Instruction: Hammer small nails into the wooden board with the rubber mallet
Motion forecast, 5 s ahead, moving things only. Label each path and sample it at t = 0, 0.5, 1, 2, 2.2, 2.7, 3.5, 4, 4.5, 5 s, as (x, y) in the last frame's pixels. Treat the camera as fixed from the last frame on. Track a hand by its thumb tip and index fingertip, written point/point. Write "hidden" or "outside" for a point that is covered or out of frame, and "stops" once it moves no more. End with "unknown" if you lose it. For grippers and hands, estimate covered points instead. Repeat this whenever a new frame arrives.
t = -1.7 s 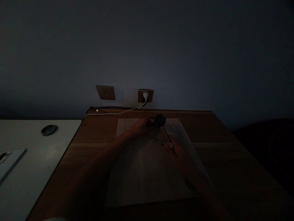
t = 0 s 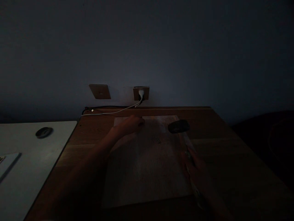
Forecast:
rubber mallet: (187, 149) (186, 149) (185, 148) (162, 136) (160, 136) (159, 138) (160, 138) (159, 138) (179, 151) (181, 154)
left hand: (141, 125)/(143, 127) (143, 125)/(147, 124) (143, 126)/(146, 122) (143, 126)/(145, 119) (143, 126)/(146, 119) (143, 126)/(146, 119) (143, 126)/(146, 120) (144, 126)/(146, 120) (144, 127)/(145, 120) (157, 144)/(159, 144)
right hand: (182, 152)/(181, 146) (182, 152)/(181, 147) (180, 152)/(179, 147) (158, 139)/(157, 133) (157, 139)/(155, 134) (156, 141)/(155, 135) (156, 141)/(156, 135) (156, 141)/(154, 135) (176, 155)/(176, 147) (178, 158)/(176, 152)

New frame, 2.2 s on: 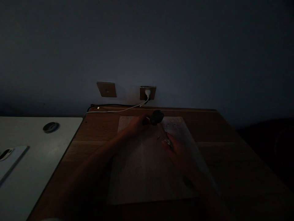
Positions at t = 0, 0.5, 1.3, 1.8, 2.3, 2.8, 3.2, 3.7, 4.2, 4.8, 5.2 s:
rubber mallet: (166, 137) (164, 139) (165, 138) (165, 139) (184, 152) (186, 156) (186, 156) (186, 156) (188, 156) (167, 140) (160, 137)
small metal nail: (158, 139) (158, 139) (158, 139) (158, 139) (158, 139) (159, 138) (146, 120) stops
left hand: (148, 126)/(151, 118) (148, 126)/(151, 119) (148, 126)/(151, 120) (148, 126)/(151, 119) (149, 127)/(151, 120) (162, 144)/(164, 145) (145, 121)/(149, 121) (142, 124)/(145, 123) (142, 125)/(145, 125) (142, 127)/(145, 121) (142, 126)/(146, 120)
right hand: (163, 140)/(160, 134) (161, 141)/(160, 136) (162, 141)/(160, 136) (161, 142)/(159, 135) (182, 156)/(180, 149) (183, 160)/(181, 153) (185, 159)/(183, 153) (184, 159)/(182, 153) (186, 159)/(184, 153) (164, 144)/(163, 138) (156, 140)/(155, 134)

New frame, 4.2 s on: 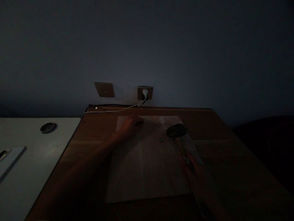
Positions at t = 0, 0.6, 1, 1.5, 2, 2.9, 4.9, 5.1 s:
rubber mallet: (185, 153) (165, 138) (157, 136) (156, 137) (157, 137) (156, 138) hidden (188, 153)
small metal nail: (161, 139) hidden hidden hidden hidden hidden (148, 129) (137, 119)
left hand: (140, 125)/(143, 124) (140, 126)/(143, 121) (140, 126)/(143, 120) (142, 126)/(144, 119) (142, 125)/(144, 117) (140, 126)/(144, 117) (148, 130)/(151, 129) (136, 122)/(138, 121)
right hand: (182, 157)/(181, 151) (161, 142)/(160, 137) (153, 138)/(152, 133) (153, 140)/(152, 134) stops

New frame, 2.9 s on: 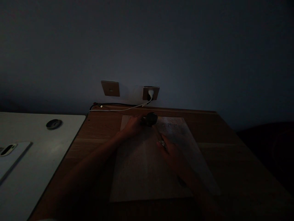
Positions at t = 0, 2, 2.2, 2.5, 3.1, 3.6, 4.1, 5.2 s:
rubber mallet: (161, 139) hidden (192, 156) (192, 155) (179, 147) (159, 136) stops
small metal nail: hidden (153, 129) (141, 119) stops
left hand: (144, 125)/(148, 117) (152, 130)/(156, 129) (141, 122)/(142, 121) (140, 125)/(143, 124) (141, 124)/(143, 122) (141, 125)/(144, 118) stops

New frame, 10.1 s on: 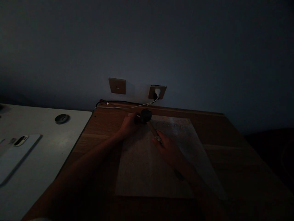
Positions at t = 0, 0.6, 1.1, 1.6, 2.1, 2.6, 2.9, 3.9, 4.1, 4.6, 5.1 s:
rubber mallet: (157, 135) (157, 135) (157, 135) (196, 166) (183, 164) (181, 165) (182, 165) (265, 164) stops
wooden board: (164, 152) (164, 152) (164, 152) (164, 152) (164, 152) (164, 152) (164, 152) (164, 152) (170, 153) (229, 156) (235, 155)
small metal nail: (141, 118) (140, 118) (141, 119) hidden hidden hidden hidden (154, 122) (154, 122) hidden hidden
left hand: (140, 124)/(141, 116) (140, 124)/(141, 116) (140, 124)/(141, 117) (142, 125)/(142, 116) (141, 125)/(142, 118) (141, 124)/(147, 119) (141, 124)/(142, 119) (117, 173)/(127, 149) (127, 169)/(136, 148) (181, 167)/(189, 148) (190, 166)/(195, 147)
right hand: (153, 138)/(151, 133) (153, 138)/(151, 132) (154, 139)/(151, 135) (195, 158)/(187, 161) (183, 164)/(184, 158) (181, 166)/(190, 156) (180, 166)/(180, 157) (197, 186)/(193, 173) (209, 185)/(200, 172) (257, 175)/(248, 167) (263, 176)/(265, 168)

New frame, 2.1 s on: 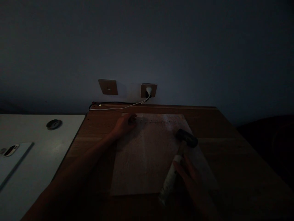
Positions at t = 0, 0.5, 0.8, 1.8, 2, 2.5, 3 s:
rubber mallet: (177, 160) (176, 160) (175, 160) (250, 152) stops
wooden board: (158, 150) (158, 150) (158, 150) (158, 150) (164, 149) (219, 147) (225, 146)
left hand: (135, 124)/(136, 117) (135, 124)/(140, 118) (135, 123)/(136, 119) (112, 175)/(120, 150) (122, 169)/(129, 147) (175, 162)/(182, 144) (183, 161)/(188, 142)
right hand: (176, 159)/(178, 153) (174, 162)/(184, 151) (173, 161)/(174, 153) (191, 179)/(187, 167) (202, 177)/(194, 165) (246, 163)/(239, 156) (252, 163)/(254, 156)

